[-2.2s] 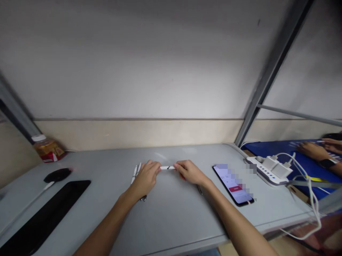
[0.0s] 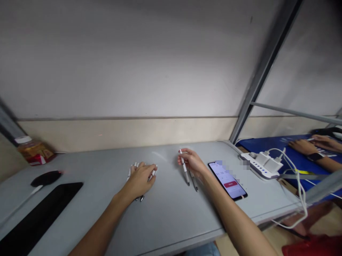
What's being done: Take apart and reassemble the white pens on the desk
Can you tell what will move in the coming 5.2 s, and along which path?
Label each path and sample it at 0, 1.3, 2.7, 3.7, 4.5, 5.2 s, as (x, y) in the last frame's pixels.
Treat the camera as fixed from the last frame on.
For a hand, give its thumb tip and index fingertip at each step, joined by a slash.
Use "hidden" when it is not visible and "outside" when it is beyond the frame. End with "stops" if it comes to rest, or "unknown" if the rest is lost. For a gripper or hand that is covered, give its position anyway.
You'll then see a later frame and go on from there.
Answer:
white pen with grey grip: (151, 176) (163, 172) (161, 165) (163, 171) (165, 172) (167, 165)
left hand: (153, 175)/(157, 172) (160, 175)/(166, 175) (156, 165)/(157, 171) (161, 172)/(161, 175) (161, 172)/(159, 179) (159, 169)/(163, 167)
right hand: (180, 155)/(180, 153) (166, 178)/(161, 169) (172, 165)/(168, 164) (166, 171)/(166, 172) (169, 172)/(165, 171) (174, 165)/(171, 165)

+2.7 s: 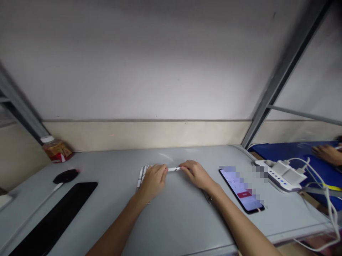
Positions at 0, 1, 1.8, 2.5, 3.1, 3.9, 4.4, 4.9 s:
white pen with grey grip: (171, 169) (173, 175) (175, 176) (177, 169) (176, 168) (174, 175) stops
left hand: (167, 169)/(167, 175) (171, 176)/(171, 179) (172, 177)/(169, 183) (169, 173)/(173, 171) (167, 172)/(171, 170) (170, 176)/(171, 178) (172, 176)/(173, 178) (172, 176)/(173, 177)
right hand: (182, 169)/(178, 169) (177, 176)/(176, 176) (179, 177)/(175, 176) (184, 170)/(181, 169) (183, 171)/(178, 169) (179, 179)/(174, 171) (178, 176)/(175, 175) (178, 175)/(176, 175)

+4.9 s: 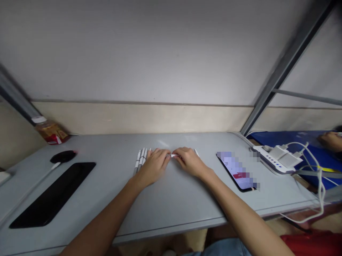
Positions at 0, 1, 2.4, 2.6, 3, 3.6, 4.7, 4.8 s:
white pen with grey grip: (172, 155) (176, 154) (174, 157) (182, 147) (212, 144) (222, 144) (201, 168) (202, 169)
left hand: (169, 158)/(170, 159) (169, 158)/(169, 162) (166, 158)/(168, 162) (166, 154)/(168, 154) (150, 150)/(150, 146) (154, 157)/(155, 150) stops
right hand: (175, 157)/(173, 157) (176, 158)/(174, 156) (174, 157)/(174, 159) (180, 147)/(180, 149) (195, 136)/(194, 132) (195, 136)/(194, 132) (189, 157)/(188, 151) (190, 158)/(188, 150)

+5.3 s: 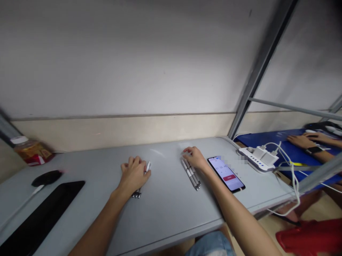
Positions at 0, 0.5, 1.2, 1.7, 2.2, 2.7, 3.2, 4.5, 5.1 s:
white pen with grey grip: (146, 171) (161, 167) (163, 162) (163, 163) (163, 163) (164, 162) (164, 163) (165, 166) (163, 166)
left hand: (149, 170)/(145, 172) (163, 169)/(162, 174) (158, 164)/(160, 165) (160, 166)/(160, 168) (154, 168)/(158, 171) (159, 165)/(159, 170) (158, 166)/(160, 168) (162, 168)/(161, 173) (161, 168)/(161, 172)
right hand: (184, 155)/(184, 152) (165, 169)/(161, 162) (172, 157)/(175, 167) (172, 156)/(174, 170) (173, 157)/(178, 168) (173, 161)/(171, 162) (173, 163)/(171, 163) (173, 166)/(167, 165) (168, 166)/(166, 167)

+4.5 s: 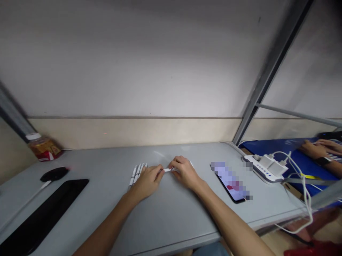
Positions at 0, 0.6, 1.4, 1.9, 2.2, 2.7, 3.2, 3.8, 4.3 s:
left hand: (164, 172)/(163, 177) (163, 172)/(163, 175) (161, 169)/(167, 167) (161, 169)/(163, 169) (163, 171)/(164, 175) (162, 170)/(162, 174) (163, 170)/(162, 164) (162, 170)/(162, 174) (158, 165)/(158, 170)

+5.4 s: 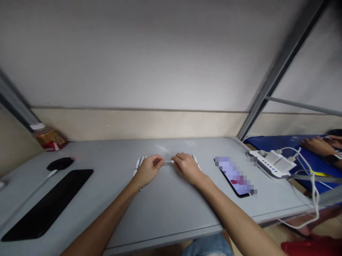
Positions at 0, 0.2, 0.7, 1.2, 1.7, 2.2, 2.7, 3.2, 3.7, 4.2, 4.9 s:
white pen with grey grip: (170, 161) (168, 163) (167, 165) (168, 161) (169, 159) (193, 154) (194, 156) (194, 156) (189, 167) (192, 177) (196, 182)
left hand: (166, 160)/(166, 164) (166, 163)/(165, 169) (161, 167)/(164, 174) (163, 163)/(164, 166) (164, 161)/(165, 164) (160, 159)/(160, 160) (146, 159)/(147, 157) (150, 159)/(150, 159) (151, 161)/(152, 160) stops
right hand: (174, 163)/(173, 163) (171, 165)/(170, 164) (168, 169)/(168, 172) (176, 159)/(176, 165) (178, 157)/(177, 164) (192, 143)/(190, 140) (192, 142)/(191, 136) (191, 142)/(190, 138) (183, 153)/(181, 152) (180, 163)/(184, 160) (185, 159)/(185, 156)

